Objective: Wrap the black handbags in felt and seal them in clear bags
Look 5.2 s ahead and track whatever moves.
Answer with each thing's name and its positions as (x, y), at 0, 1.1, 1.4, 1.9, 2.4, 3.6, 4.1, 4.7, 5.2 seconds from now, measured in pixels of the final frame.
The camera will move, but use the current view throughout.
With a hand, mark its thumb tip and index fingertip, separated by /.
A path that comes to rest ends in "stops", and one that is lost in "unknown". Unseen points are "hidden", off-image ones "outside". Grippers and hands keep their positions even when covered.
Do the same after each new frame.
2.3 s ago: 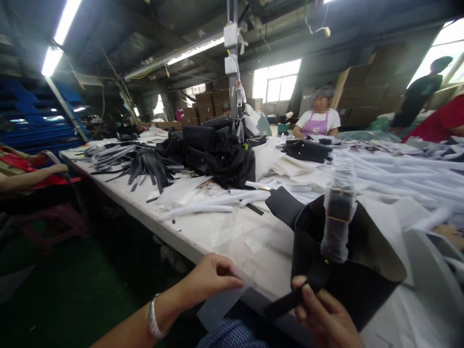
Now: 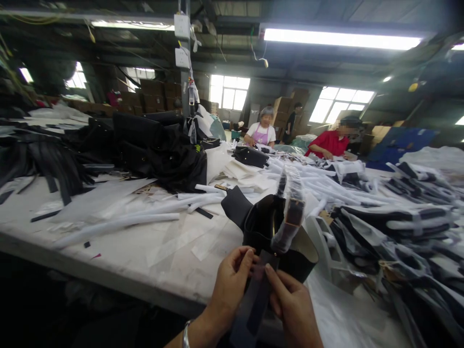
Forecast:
clear plastic sleeve: (254, 298) (251, 271) (260, 276) (269, 263) (264, 286) (264, 274) stops
piece of clear tape: hidden hidden hidden hidden hidden hidden (359, 264) (309, 302) (270, 273)
left hand: (256, 251)/(258, 253) (257, 259)/(257, 260) (261, 263)/(268, 260) (266, 272)/(272, 263) (255, 300)/(260, 294) (267, 287)/(266, 294) (268, 287)/(266, 294) (270, 287)/(270, 299) (269, 290)/(274, 290)
right hand: (265, 264)/(263, 285) (261, 253)/(256, 261) (265, 255)/(264, 274) (274, 254)/(259, 267) (275, 254)/(258, 261) (349, 256)/(346, 265) (368, 269)/(364, 270) (320, 294)/(313, 303) (268, 272)/(270, 289)

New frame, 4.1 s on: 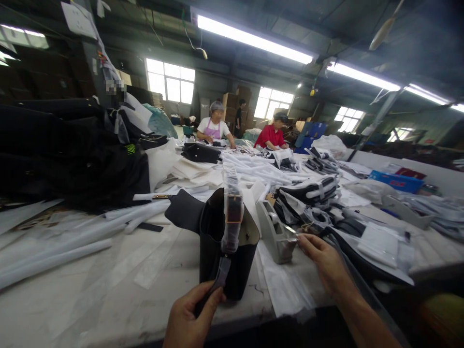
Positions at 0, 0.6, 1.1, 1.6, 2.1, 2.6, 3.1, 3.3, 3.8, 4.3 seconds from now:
clear plastic sleeve: (220, 277) (222, 277) (219, 280) (208, 276) (218, 279) (221, 283) (224, 285) (224, 285) (226, 285) (231, 283)
piece of clear tape: (292, 233) (257, 287) (222, 274) (235, 286) (219, 276) (226, 284) (226, 282) (225, 282) hidden hidden
left hand: (222, 289)/(223, 294) (224, 288)/(227, 298) (222, 293)/(229, 289) (213, 285)/(215, 300) (221, 293)/(227, 298) (223, 296)/(226, 308) (227, 294)/(229, 310) (227, 295)/(233, 308) (228, 294)/(228, 323) (232, 291)/(236, 306)
right hand: (297, 236)/(296, 236) (264, 277)/(262, 285) (219, 275)/(225, 290) (239, 284)/(239, 286) (215, 272)/(221, 287) (228, 287)/(231, 284) (228, 282)/(230, 284) (225, 279)/(227, 281) (234, 287)/(225, 278) (260, 232)/(264, 207)

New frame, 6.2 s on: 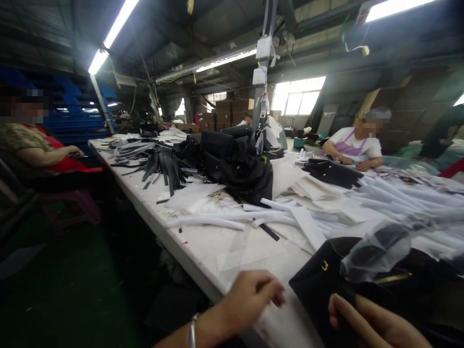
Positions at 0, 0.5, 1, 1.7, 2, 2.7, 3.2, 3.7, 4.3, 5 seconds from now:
black handbag: hidden hidden hidden (399, 305) (391, 299) (389, 299) (350, 281) (405, 308) (411, 323) (387, 309)
clear plastic sleeve: hidden (220, 250) (226, 243) (244, 309) (247, 325) (248, 323) (287, 318) (311, 324) (314, 310) (322, 310)
left hand: (277, 276)/(284, 294) (223, 240)/(223, 234) (245, 231)/(244, 225) (256, 305)/(254, 282) (264, 313)/(260, 289) (266, 305)/(261, 283) (313, 305)/(302, 283) (350, 304)/(328, 283) (329, 277)/(326, 280) (329, 301)/(328, 305)

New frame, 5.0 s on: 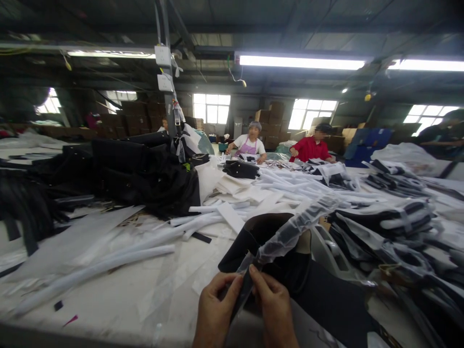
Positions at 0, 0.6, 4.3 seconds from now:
left hand: (243, 277)/(245, 280) (246, 297)/(256, 288) (254, 294)/(250, 299)
right hand: (250, 267)/(251, 289) (252, 264)/(255, 289) (268, 300)/(261, 320)

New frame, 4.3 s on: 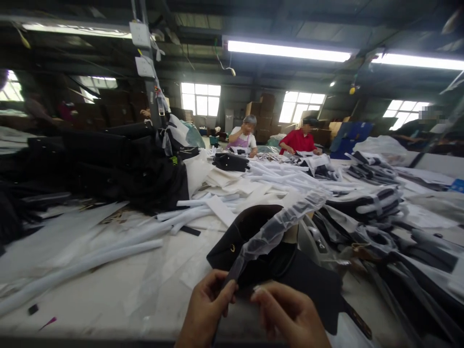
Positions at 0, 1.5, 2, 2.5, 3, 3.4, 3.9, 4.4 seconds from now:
black handbag: (257, 249) hidden (251, 243) (247, 242) (247, 242) (251, 244) stops
piece of clear tape: (257, 289) hidden hidden (229, 269) (230, 275) (235, 279) hidden hidden

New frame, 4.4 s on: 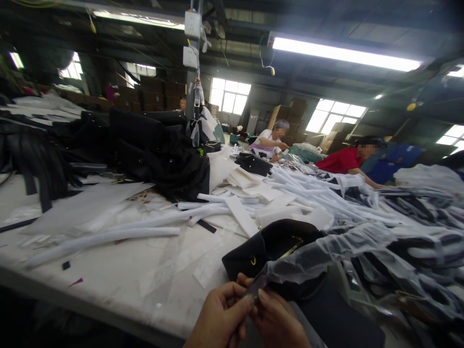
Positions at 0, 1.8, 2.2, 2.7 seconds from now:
clear plastic sleeve: (255, 288) (236, 265) (237, 263) hidden
left hand: (257, 292)/(253, 307) (243, 270)/(235, 277) (244, 269)/(236, 272) (249, 269)/(237, 237)
right hand: (259, 293)/(247, 282) (425, 318)/(403, 296) (337, 259)/(332, 237) (314, 237)/(305, 229)

